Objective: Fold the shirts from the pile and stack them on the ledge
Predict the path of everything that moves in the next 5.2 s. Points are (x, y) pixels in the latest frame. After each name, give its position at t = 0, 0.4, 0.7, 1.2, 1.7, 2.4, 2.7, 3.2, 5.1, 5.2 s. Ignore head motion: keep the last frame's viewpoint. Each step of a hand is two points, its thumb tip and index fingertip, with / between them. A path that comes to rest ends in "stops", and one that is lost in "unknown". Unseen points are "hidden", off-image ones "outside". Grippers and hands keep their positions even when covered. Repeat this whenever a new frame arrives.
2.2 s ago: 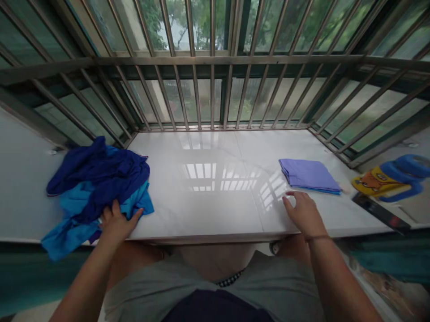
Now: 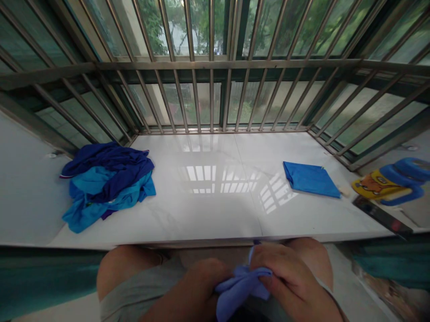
lavender shirt: (241, 288) (201, 270) (157, 251) hidden hidden (136, 181) stops
blue Yantai Marathon T-shirt: (311, 179) (311, 179) (311, 179) (311, 179) (312, 179) (248, 192) (227, 255) (246, 279) hidden (99, 177)
right hand: (258, 271)/(250, 278) (257, 229)/(249, 222) (254, 234)/(247, 228) (263, 227)/(258, 222) (295, 191)/(298, 189) (260, 222)/(253, 226) (271, 291)/(243, 296) (264, 264)/(245, 254) (231, 252)/(229, 255) (233, 249)/(228, 250)

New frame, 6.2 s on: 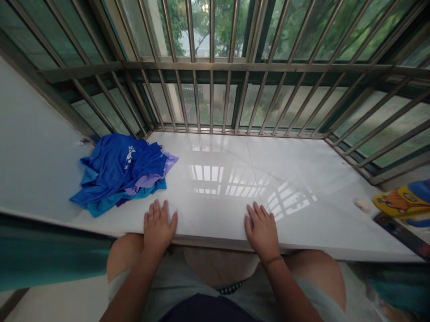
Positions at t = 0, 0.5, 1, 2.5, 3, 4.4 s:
blue Yantai Marathon T-shirt: (118, 168) (118, 168) (118, 168) (118, 168) (118, 168) (183, 196)
left hand: (173, 213)/(165, 202) (170, 205)/(165, 197) (161, 183)/(152, 174) (159, 186)/(154, 176) (160, 185)/(154, 176) (208, 217)/(211, 218)

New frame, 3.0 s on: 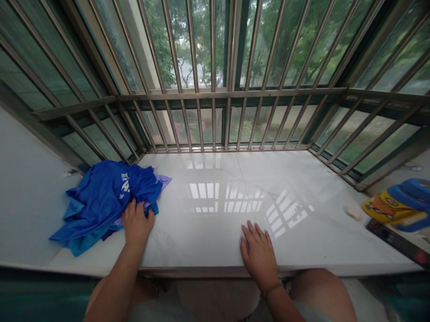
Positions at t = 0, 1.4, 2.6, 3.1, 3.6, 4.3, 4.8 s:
blue Yantai Marathon T-shirt: (109, 196) (169, 225) (225, 260) (209, 259) (215, 270) (231, 293) (228, 317)
left hand: (150, 211)/(145, 201) (202, 242)/(205, 243) (191, 237)/(189, 235) (192, 236)/(186, 237) (170, 246)/(173, 245) (221, 303)/(223, 275) (215, 312)/(219, 305)
right hand: (244, 240)/(241, 227) (241, 240)/(240, 229) (297, 277)/(278, 254) (237, 242)/(238, 243) (266, 257)/(264, 261) (231, 317)/(234, 320) (247, 311)/outside

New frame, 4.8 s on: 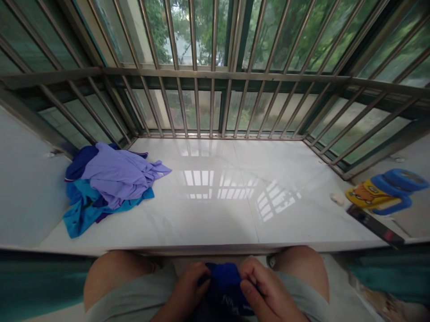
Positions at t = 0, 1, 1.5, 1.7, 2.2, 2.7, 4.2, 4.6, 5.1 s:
blue Yantai Marathon T-shirt: (226, 286) (231, 260) (229, 239) (228, 231) (225, 212) (225, 200) (224, 207) stops
left hand: (209, 283)/(213, 278) (187, 273)/(188, 259) unknown
right hand: (242, 281)/(244, 290) (275, 259)/(269, 255) unknown

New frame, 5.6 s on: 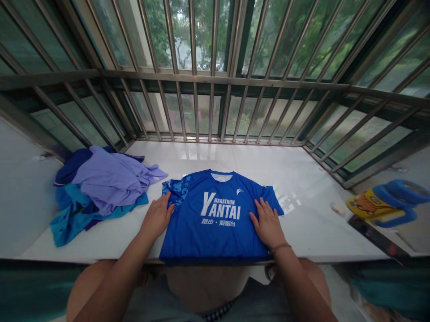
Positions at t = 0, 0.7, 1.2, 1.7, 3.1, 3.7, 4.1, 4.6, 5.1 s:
left hand: (173, 205)/(170, 193) (160, 264)/(158, 271) (166, 269)/(162, 277) (173, 282)/(173, 287) (200, 188)/(196, 178) (200, 188)/(195, 178) (201, 188)/(195, 178) (209, 183)/(204, 173) (174, 190)/(171, 181)
right hand: (252, 213)/(255, 201) (272, 270)/(273, 274) (269, 264)/(274, 267) unknown

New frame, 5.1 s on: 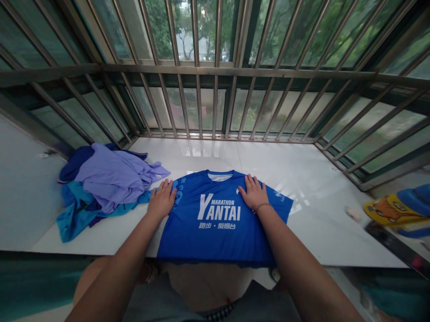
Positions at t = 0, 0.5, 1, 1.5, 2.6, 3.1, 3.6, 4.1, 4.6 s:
left hand: (176, 188)/(173, 179) (184, 185)/(179, 177) (219, 180)/(214, 170) (241, 187)/(240, 176) (243, 188)/(237, 175) (240, 189)/(238, 176) (232, 185)/(237, 177) (237, 184)/(239, 185) (238, 187)/(239, 186)
right hand: (240, 186)/(245, 176) (240, 186)/(246, 176) (240, 186)/(245, 176) (241, 187)/(246, 177) (282, 192)/(286, 192) (250, 205)/(245, 194) (270, 219)/(267, 214) (263, 220)/(258, 215) (266, 220)/(263, 217)

